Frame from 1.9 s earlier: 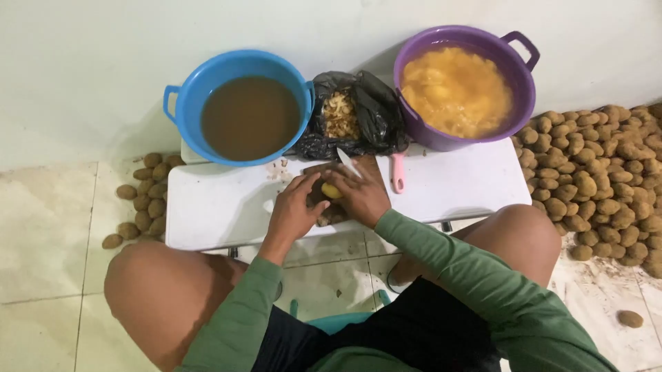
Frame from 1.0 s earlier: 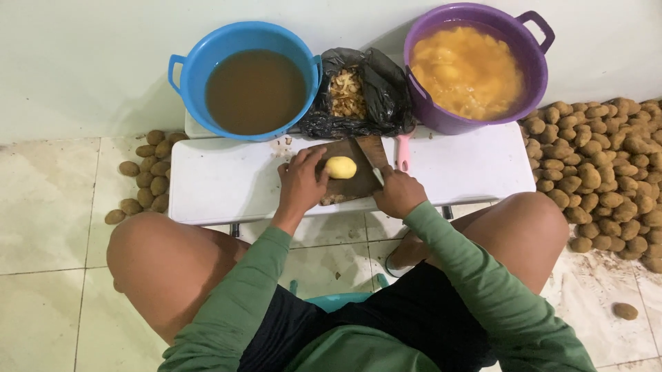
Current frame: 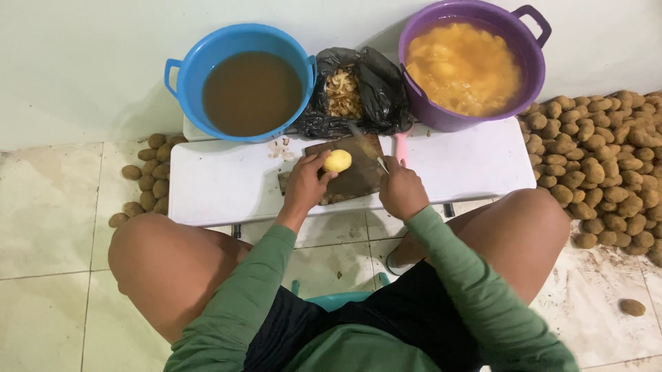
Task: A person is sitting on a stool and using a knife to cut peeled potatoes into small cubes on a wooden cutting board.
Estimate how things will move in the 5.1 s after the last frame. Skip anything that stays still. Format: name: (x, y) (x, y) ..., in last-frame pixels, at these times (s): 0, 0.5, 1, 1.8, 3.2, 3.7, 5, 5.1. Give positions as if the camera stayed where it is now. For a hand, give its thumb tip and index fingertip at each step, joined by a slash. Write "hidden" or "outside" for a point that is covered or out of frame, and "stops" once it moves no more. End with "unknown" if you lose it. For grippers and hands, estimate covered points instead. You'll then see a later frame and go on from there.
kitchen knife: (370, 150) (344, 153) (339, 164) (340, 162) (342, 168) (342, 168) (359, 206) (368, 213)
left hand: (335, 173)/(328, 153) (337, 174)/(329, 152) (334, 173)/(328, 151) (335, 173)/(337, 142) (323, 178)/(342, 155) (326, 159)/(331, 154) (334, 179)/(336, 144) (340, 179)/(330, 141)
right hand: (384, 177)/(383, 163) (359, 203)/(357, 165) (349, 211)/(348, 171) (353, 210)/(348, 170) (353, 217)/(346, 175) (358, 216)/(348, 175) (381, 244)/(375, 214) (383, 244)/(385, 215)

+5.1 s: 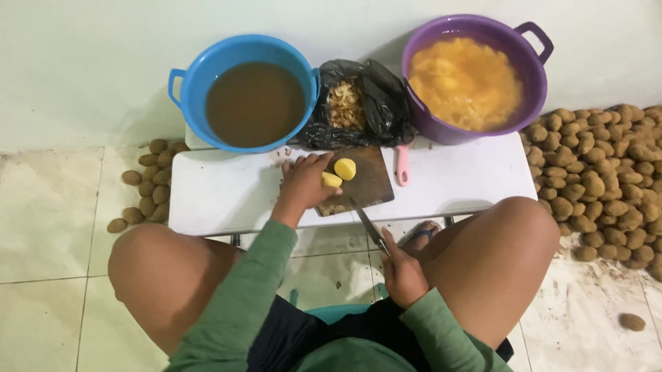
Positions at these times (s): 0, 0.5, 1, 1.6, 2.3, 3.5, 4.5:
kitchen knife: (369, 225) (373, 209) (363, 209) (353, 191) (341, 185) (339, 187) (377, 221)
peeled potato: (331, 180) (319, 168) (327, 176) stops
left hand: (341, 191)/(332, 152) (319, 178)/(311, 156) (321, 187)/(324, 165) (328, 182)/(330, 165) (326, 182)/(333, 162) (321, 175)/(332, 166) (324, 184)/(335, 167)
right hand: (384, 257)/(385, 228) (388, 241)/(388, 215) (383, 240)/(379, 215) (366, 226)/(361, 196) (356, 225)/(350, 193) (355, 235)/(346, 196) (391, 259)/(388, 225)

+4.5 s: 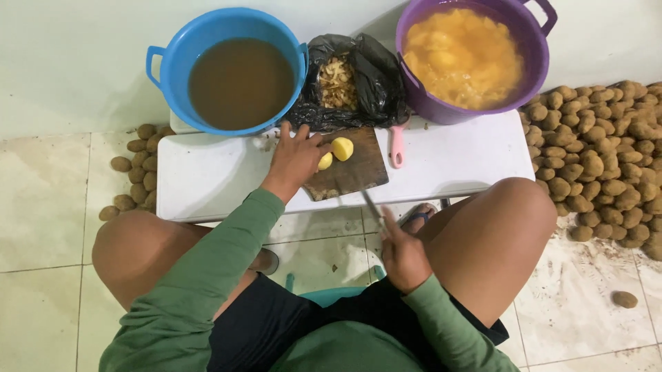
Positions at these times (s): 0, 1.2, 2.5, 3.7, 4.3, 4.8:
kitchen knife: (370, 205) (384, 172) (351, 155) (350, 166) (350, 166) (380, 192)
peeled potato piece: (341, 148) (345, 150) (349, 156) (351, 155) (352, 159) (345, 149)
left hand: (317, 168)/(327, 150) (339, 158)/(342, 142) (342, 157)/(335, 156) (331, 154)/(349, 145) (335, 157)/(358, 153) (337, 156)/(339, 142)
right hand: (384, 243)/(382, 209) (390, 195)/(390, 195) (360, 202)/(360, 168) (356, 212)/(356, 171) (356, 215)/(354, 172) (399, 232)/(391, 200)

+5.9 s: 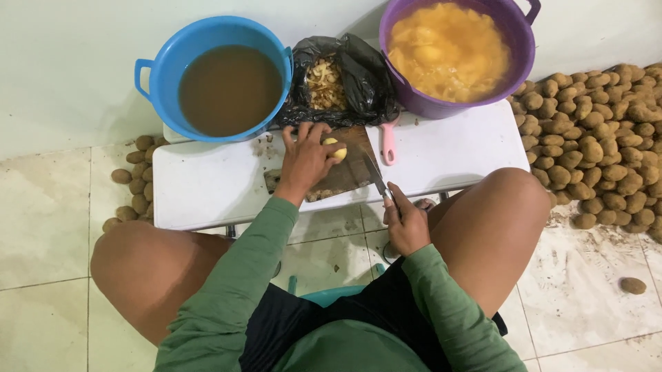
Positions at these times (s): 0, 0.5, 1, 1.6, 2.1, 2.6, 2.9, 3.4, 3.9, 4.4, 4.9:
kitchen knife: (376, 178) (382, 173) (357, 160) (353, 156) (352, 158) (350, 158) (352, 160) (357, 178) (360, 181) (357, 177) (349, 159)
peeled potato piece: (336, 150) (348, 152) (349, 151) (350, 151) (350, 152) (349, 152) (353, 155) (353, 157) (351, 149) stops
peeled potato piece: hidden hidden (333, 144) (333, 144) (333, 144) (333, 144) (333, 144) (333, 144) (333, 144) (335, 147) (334, 168)
left hand: (336, 161)/(341, 149) (347, 146)/(346, 141) (344, 161)/(343, 152) (341, 161)/(342, 154) (332, 153)/(348, 141) (329, 155)/(348, 141) (339, 152)/(353, 149) (357, 150)/(332, 156) (329, 153)/(333, 141) (333, 153)/(334, 141) (342, 179)/(334, 168)
right hand: (388, 200)/(388, 184) (393, 198)/(394, 181) (368, 199)/(365, 168) (363, 204)/(360, 169) (360, 208)/(359, 168) (358, 203)/(355, 165) (359, 204)/(357, 165) (373, 231)/(367, 191) (378, 230)/(375, 194) (383, 211)/(371, 189) (372, 195)/(364, 169)

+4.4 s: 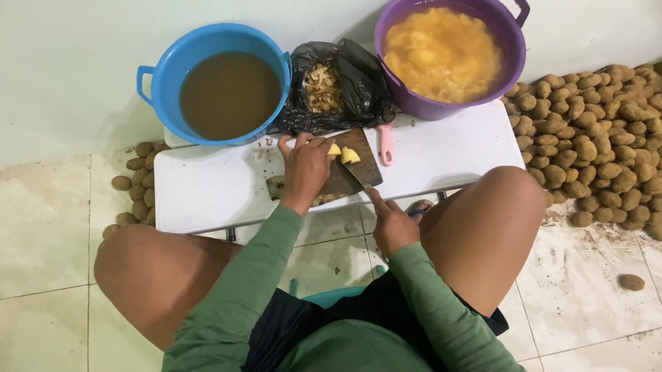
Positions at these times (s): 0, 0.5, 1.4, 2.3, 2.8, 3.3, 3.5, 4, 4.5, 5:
kitchen knife: (357, 179) (349, 162) (358, 200) (357, 181) (343, 166) (343, 167) (343, 168) (341, 167) (341, 169) (341, 172)
peeled potato piece: (334, 150) (334, 170) stops
left hand: (333, 156)/(333, 143) (342, 181)/(333, 170) (329, 177)/(330, 166) (328, 173)/(331, 162) (318, 163)/(330, 150) (322, 163)/(338, 151) (322, 163)/(338, 149) (321, 163)/(336, 151) (324, 161)/(335, 153) (326, 175)/(340, 162)
right hand: (383, 212)/(371, 190) (372, 197)/(363, 171) (379, 232)/(372, 206) (372, 220)/(367, 188) (360, 215)/(353, 179) (358, 216)/(350, 179) (357, 215)/(350, 178) stops

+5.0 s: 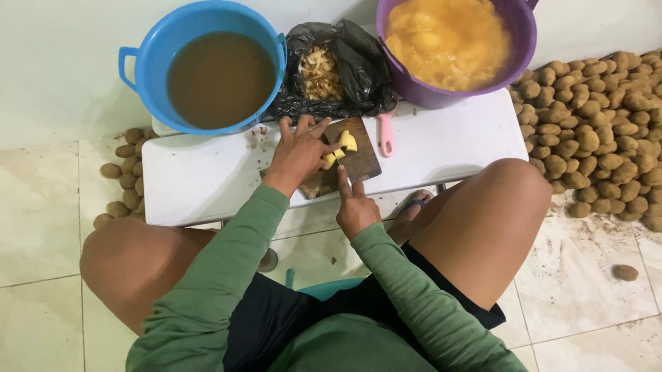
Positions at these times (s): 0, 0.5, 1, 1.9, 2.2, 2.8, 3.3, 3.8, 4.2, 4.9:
kitchen knife: (338, 163) (343, 172) (357, 182) (342, 176) (334, 175) (335, 176) (336, 176) (316, 168) (321, 165) (312, 162)
left hand: (323, 166)/(337, 153) (327, 160)/(330, 142) (330, 164)/(319, 153) (314, 159)/(305, 134) (309, 163)/(300, 141) (309, 162)/(302, 143) (305, 162)/(289, 159) (297, 172)/(293, 154) stops
right hand: (349, 206)/(342, 167) (365, 225)/(355, 188) (383, 223)/(371, 194) (366, 219)/(356, 189) (355, 213)/(349, 182) (354, 212)/(347, 184) (356, 213)/(350, 185) (335, 202)/(326, 173) (339, 203)/(334, 174) (331, 209)/(322, 176)

